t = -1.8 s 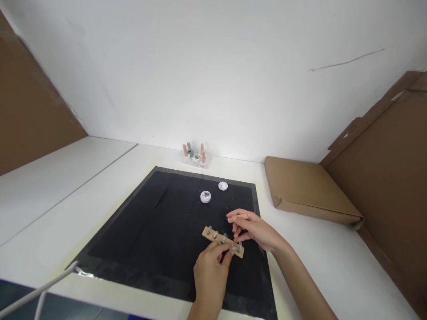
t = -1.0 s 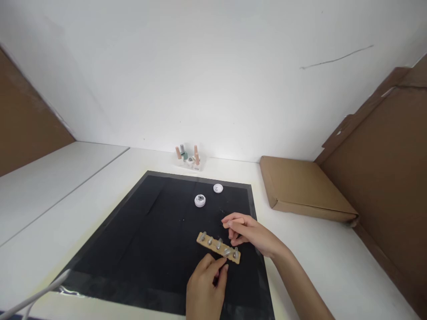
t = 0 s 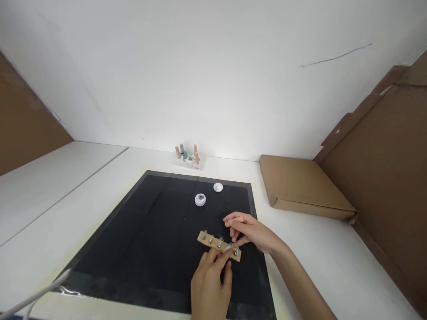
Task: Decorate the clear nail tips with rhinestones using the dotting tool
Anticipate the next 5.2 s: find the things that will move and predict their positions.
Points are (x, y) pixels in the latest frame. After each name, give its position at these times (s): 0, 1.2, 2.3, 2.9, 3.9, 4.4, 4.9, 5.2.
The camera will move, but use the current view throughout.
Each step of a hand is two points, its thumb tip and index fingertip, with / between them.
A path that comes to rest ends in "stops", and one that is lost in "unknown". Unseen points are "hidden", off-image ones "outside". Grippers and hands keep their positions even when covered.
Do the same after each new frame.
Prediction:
pink-handled nail brush: (235, 219) (234, 221) (237, 220) (234, 216) (203, 181) (225, 153) (237, 151) (268, 160)
small white jar of rhinestones: (200, 199) (200, 199) (200, 199) (200, 199) (202, 193) (215, 172) stops
clear nail tip on metal holder: (236, 252) (237, 255) (226, 254) (189, 154) (183, 150) (186, 155) (188, 157) (185, 154)
left hand: (238, 262)/(250, 248) (245, 260)/(252, 254) (238, 259)/(247, 258) (209, 157)/(205, 161) (198, 147)/(198, 148) (198, 149)/(205, 157) (201, 151)/(207, 160) (196, 148)/(203, 156)
right hand: (240, 222)/(239, 224) (238, 224)/(238, 227) (244, 222)/(242, 224) (243, 214)/(240, 218) (209, 192)/(210, 183) (223, 165)/(226, 151) (227, 161)/(235, 145) (261, 162)/(252, 148)

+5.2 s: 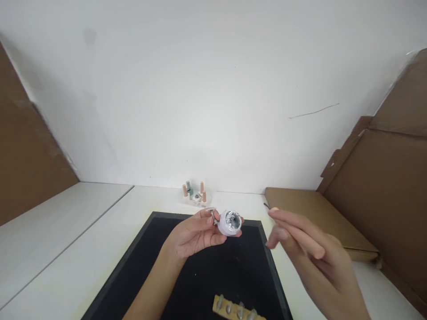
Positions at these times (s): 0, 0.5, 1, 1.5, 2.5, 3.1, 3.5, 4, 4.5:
pink-handled nail brush: (299, 236) (301, 251) (287, 260) (280, 254) (282, 243) (297, 234) (303, 232) (305, 234) (284, 226)
small white jar of rhinestones: (230, 223) (232, 229) (236, 234) (238, 235) (242, 239) (243, 240) (243, 239) (243, 241) (238, 241)
clear nail tip on metal holder: (213, 215) (214, 219) (216, 225) (219, 227) (223, 231) (222, 231) (222, 231) (222, 231) (217, 228)
left hand: (231, 219)/(234, 222) (233, 225)/(236, 228) (233, 232)/(237, 232) (237, 236)/(240, 233) (243, 242)/(245, 240) (243, 244)/(245, 241) (243, 241)/(244, 240) (244, 244)/(245, 241) (237, 237)/(239, 237)
right hand: (292, 234)/(282, 222) (296, 252)/(283, 242) (286, 257)/(272, 245) (281, 252)/(268, 242) (286, 243)/(279, 254) (312, 231)/(302, 246) (320, 220)/(293, 228) (323, 217)/(301, 240) (282, 234)/(278, 224)

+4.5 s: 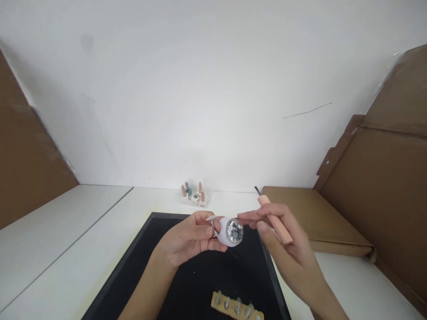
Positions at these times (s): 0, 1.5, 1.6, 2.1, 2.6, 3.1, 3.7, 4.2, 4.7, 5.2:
pink-handled nail brush: (274, 219) (211, 248) (211, 248) (243, 219) (275, 238) (278, 254) (276, 261) (280, 250) (270, 257) (267, 262)
small white jar of rhinestones: (231, 232) (212, 270) (213, 270) (217, 275) stops
clear nail tip on metal holder: (212, 222) (204, 211) (205, 216) (215, 220) (219, 231) (225, 246) (229, 253) (226, 247) (231, 243) (230, 242)
left hand: (231, 230)/(233, 230) (229, 216)/(224, 214) (231, 221)/(224, 219) (235, 227)/(225, 225) (237, 231)/(236, 234) (246, 246)/(242, 251) (251, 258)/(246, 259) (249, 251)/(244, 254) (251, 251)/(246, 250) (251, 248)/(247, 250)
right hand: (273, 226)/(269, 217) (230, 281)/(221, 259) (233, 282)/(223, 260) (251, 226)/(246, 232) (288, 237)/(276, 226) (287, 251)/(274, 246) (285, 258)/(270, 257) (288, 242)/(276, 245) (275, 253)/(269, 255) (274, 260)/(268, 260)

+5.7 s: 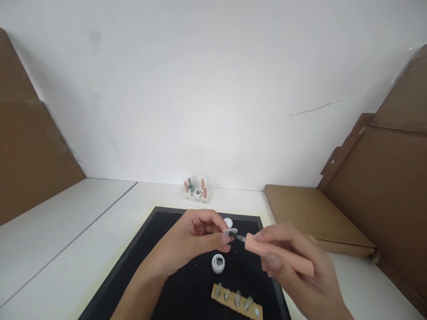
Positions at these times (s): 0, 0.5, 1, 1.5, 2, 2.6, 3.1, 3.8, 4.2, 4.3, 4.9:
pink-handled nail brush: (276, 253) (280, 248) (275, 258) (275, 264) (272, 266) (276, 268) (275, 262) (275, 257) (278, 252) (283, 249) (284, 248)
clear nail tip on metal holder: (230, 232) (229, 231) (232, 234) (233, 235) (232, 234) (231, 234) (230, 234) (229, 235) (227, 235) (224, 232) (219, 226)
left hand: (250, 240)/(246, 241) (249, 237)/(244, 240) (251, 238)/(246, 244) (253, 242)/(248, 243) (251, 241)/(247, 243) (251, 240)/(246, 243) (249, 241)/(245, 244) (249, 244)/(244, 246) (247, 240)/(243, 244) (244, 235)/(242, 239) (240, 227)/(235, 232)
right hand: (279, 249)/(271, 248) (283, 239)/(278, 243) (277, 252)/(272, 254) (276, 256)/(270, 255) (275, 256)/(265, 256) (279, 253)/(269, 256) (280, 250)/(272, 256) (280, 245)/(277, 254) (283, 239)/(278, 251) (286, 234)/(281, 248) (286, 235)/(281, 242)

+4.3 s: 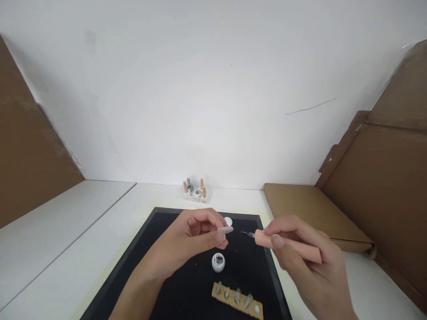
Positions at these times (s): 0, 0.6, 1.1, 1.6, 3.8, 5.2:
pink-handled nail brush: (284, 245) (285, 244) (251, 229) (231, 251) stops
clear nail tip on metal holder: (225, 230) (220, 224) (219, 222) (214, 223) stops
left hand: (245, 233)/(243, 237) (241, 225)/(236, 230) (240, 227)/(236, 226) (233, 228)/(232, 225) stops
right hand: (286, 231)/(282, 244) (286, 231)/(282, 239) (258, 228)/(256, 237) (250, 257)/(241, 262) (241, 261)/(238, 253) (245, 262)/(243, 255)

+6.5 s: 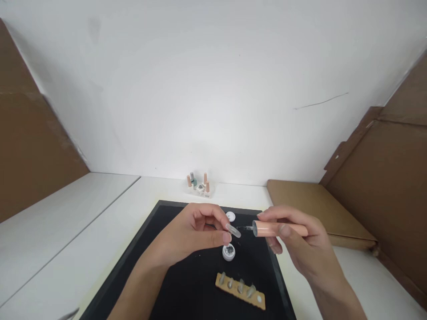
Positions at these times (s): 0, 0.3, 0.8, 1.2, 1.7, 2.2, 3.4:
pink-handled nail brush: (276, 229) (274, 230) (268, 245) (268, 245) (275, 249) (271, 247) (239, 239)
clear nail tip on metal holder: (234, 231) (233, 228) (231, 227) (229, 226) (228, 225) (229, 224) (227, 219)
left hand: (251, 239)/(244, 235) (250, 236)/(242, 233) (249, 238)/(238, 233) (249, 234)/(239, 230) (246, 236)/(236, 231) (248, 234)/(238, 231) (245, 228)/(238, 226)
right hand: (290, 223)/(275, 220) (283, 228)/(275, 221) (276, 243)/(268, 236) (275, 243)/(264, 237) (282, 244)/(269, 238) (278, 241)/(264, 239) (249, 244)/(249, 240)

